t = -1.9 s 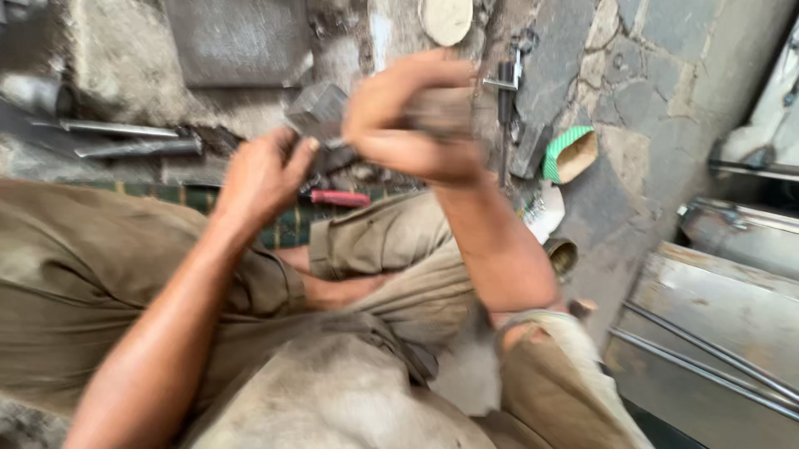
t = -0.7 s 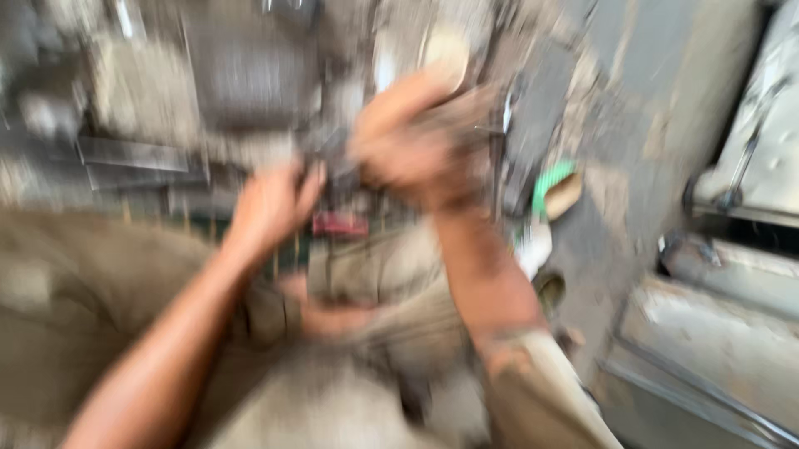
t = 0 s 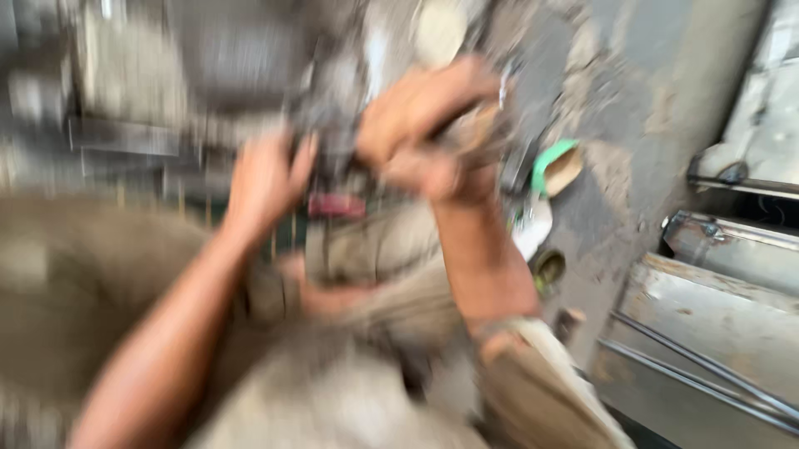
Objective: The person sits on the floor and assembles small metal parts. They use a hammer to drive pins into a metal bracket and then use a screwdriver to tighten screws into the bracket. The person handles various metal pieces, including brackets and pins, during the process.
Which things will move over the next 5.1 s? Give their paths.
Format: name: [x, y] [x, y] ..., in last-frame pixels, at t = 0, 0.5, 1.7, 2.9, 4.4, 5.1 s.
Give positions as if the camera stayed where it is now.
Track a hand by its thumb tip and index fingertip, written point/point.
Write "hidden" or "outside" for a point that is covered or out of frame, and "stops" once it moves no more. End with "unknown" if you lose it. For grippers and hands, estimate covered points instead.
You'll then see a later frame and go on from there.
tapered flat metal plate with holes: [330, 156] [328, 154] hidden [261, 201] [278, 210] [288, 199]
round file with dark handle: [456, 131] [406, 91] [423, 200] stops
small shiny fitting with square hole: hidden hidden hidden [350, 216] [297, 244] [311, 204]
left hand: [317, 135]/[297, 139] [311, 145]/[293, 151] [181, 386]/[185, 333] [242, 196]/[254, 182] [285, 235]/[286, 206] [285, 221]/[269, 194]
right hand: [329, 94]/[344, 74] [308, 107]/[320, 118] [273, 155]/[259, 133] [365, 220]/[363, 206] [298, 247]/[293, 226] [333, 197]/[322, 186]

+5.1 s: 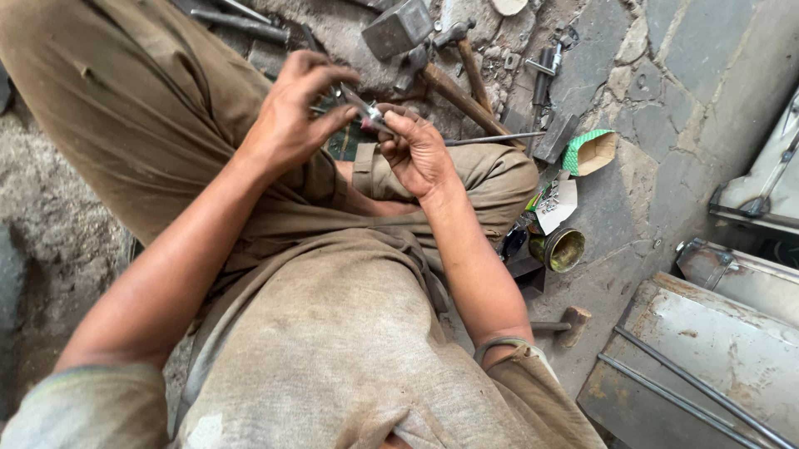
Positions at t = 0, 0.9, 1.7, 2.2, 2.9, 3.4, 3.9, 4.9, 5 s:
tapered flat metal plate with holes: [356, 102] [354, 131] [354, 134] [354, 136] [348, 116] [365, 37] [380, 39] [397, 75] [398, 77]
round file with dark handle: [472, 140] [472, 140] [472, 140] [472, 140] [472, 140] [467, 145] [498, 148] [574, 58] [493, 44]
small shiny fitting with square hole: [372, 117] [368, 122] [364, 126] [365, 128] [358, 110] [354, 98] stops
left hand: [355, 111]/[349, 80] [351, 113]/[354, 118] [348, 127]/[352, 127] [348, 131]/[351, 128] [337, 117]/[336, 114] [357, 40]/[325, 44] [366, 20]/[353, 23] [394, 52]/[382, 61] [396, 53]/[384, 61]
right hand: [392, 117]/[382, 108] [388, 131]/[369, 124] [382, 136]/[366, 134] [384, 134]/[366, 131] [385, 135]/[390, 117] [393, 145]/[395, 135] [427, 128]/[433, 110] outside/[613, 25] outside/[541, 11]

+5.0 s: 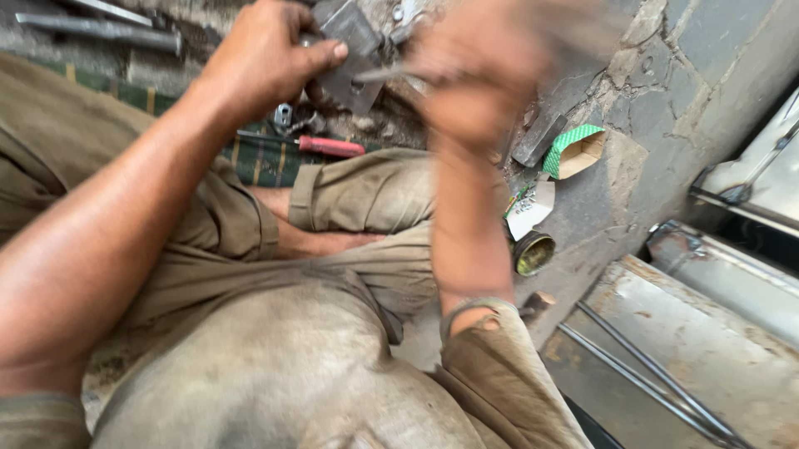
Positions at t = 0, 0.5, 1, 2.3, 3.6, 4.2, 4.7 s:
tapered flat metal plate with holes: [347, 77] [352, 75] hidden [360, 79] [351, 68] [352, 71] [331, 19]
round file with dark handle: [462, 65] [406, 26] [396, 31] [475, 51] [464, 57] [434, 17] [364, 171]
left hand: [342, 48]/[329, 53] [346, 67]/[318, 53] [352, 63]/[341, 12] [363, 41]/[330, 56] [361, 21]/outside [338, 99]/[325, 86] outside/[306, 22]
right hand: [536, 18]/[522, 47] [501, 58]/[489, 55] [401, 35]/[413, 36] [508, 16]/[512, 41] [457, 41]/[460, 55] [462, 1]/[461, 11] [296, 209]/[286, 177]

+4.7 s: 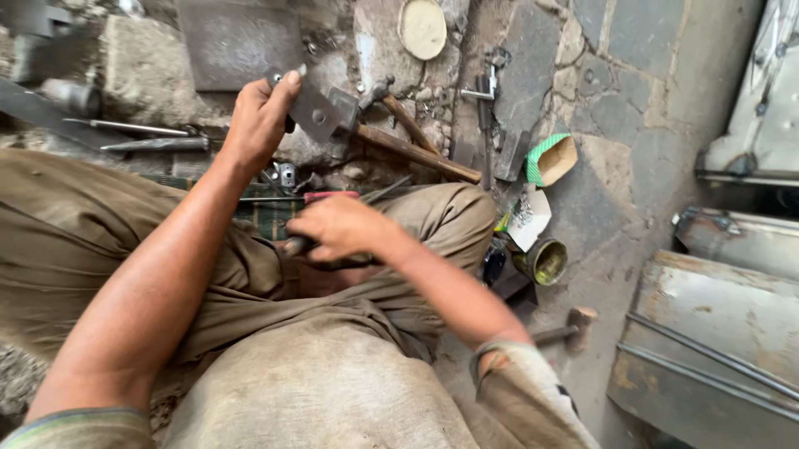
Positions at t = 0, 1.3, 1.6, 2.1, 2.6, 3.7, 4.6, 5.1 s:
tapered flat metal plate with holes: [308, 109] [322, 56] [323, 61] [319, 107] [324, 111] [331, 111] [324, 108] [255, 112]
round file with dark handle: [356, 210] [326, 180] stops
small ball-peen hammer with wooden handle: [403, 118] [407, 115] [450, 110] [459, 161] [387, 137] [396, 147] [387, 155] [425, 160]
left hand: [295, 80]/[292, 116] [296, 76]/[286, 83] [318, 56]/[299, 36] [300, 108]/[296, 107] [317, 108]/[307, 103] [321, 109]/[311, 102] [317, 108]/[307, 102] [266, 128]/[278, 112]
right hand: [310, 258]/[297, 233] [416, 137]/[426, 127] [450, 123]/[460, 115] [442, 212]/[473, 178] [398, 180]/[404, 147] [401, 190]/[414, 156] [394, 188]/[408, 153] [422, 171]/[435, 144]

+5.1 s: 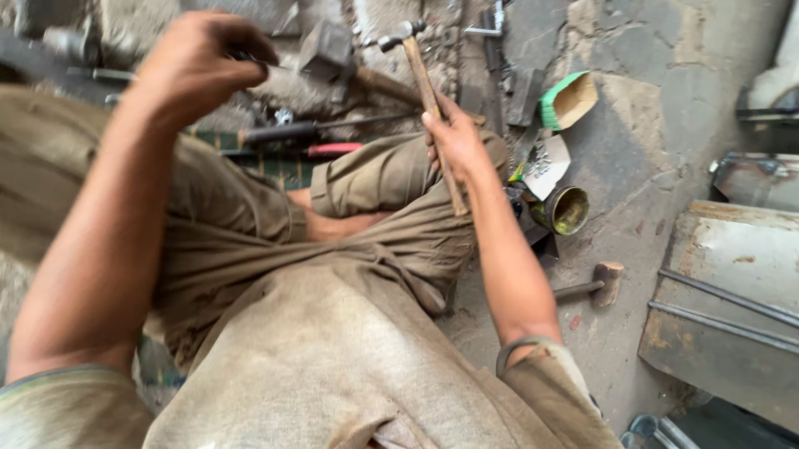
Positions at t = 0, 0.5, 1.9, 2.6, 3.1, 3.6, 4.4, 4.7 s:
tapered flat metal plate with holes: [247, 56] [258, 266] [296, 138] [261, 148] [286, 143] [292, 146] [301, 150] [301, 153]
small shiny fitting with square hole: [283, 117] hidden [310, 157] [330, 154] [300, 168] [301, 170] [314, 171] [314, 173]
left hand: [260, 73]/[271, 56] [243, 295]/[253, 256] [283, 146]/[296, 130] [252, 132]/[286, 129] [270, 145]/[284, 125] [280, 158]/[292, 128] [302, 166]/[305, 136] [301, 165]/[304, 136]
right hand: [428, 121]/[441, 93] [272, 111]/[300, 111] [316, 177]/[314, 146] [336, 166]/[332, 145] [313, 174]/[301, 157] [311, 177]/[303, 155] [318, 184]/[311, 162] [317, 181]/[309, 162]

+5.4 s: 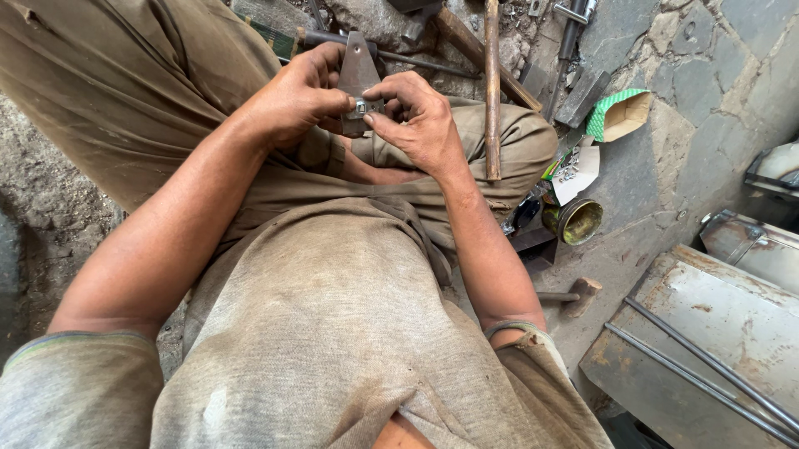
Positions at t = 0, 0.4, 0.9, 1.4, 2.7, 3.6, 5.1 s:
small shiny fitting with square hole: [362, 107] [364, 107] [358, 107] [359, 96] [362, 104] [365, 110] [356, 87]
left hand: [353, 100]/[364, 62] [352, 100]/[366, 56] [350, 102]/[360, 63] [346, 88]/[359, 46] [338, 72]/[363, 58] [359, 108]/[367, 67] [340, 63]/[347, 66]
right hand: [366, 119]/[367, 93] [383, 119]/[381, 87] [366, 104]/[369, 91] [375, 102]/[383, 52] [377, 119]/[375, 89] [376, 121]/[376, 96] [376, 94]/[371, 79]

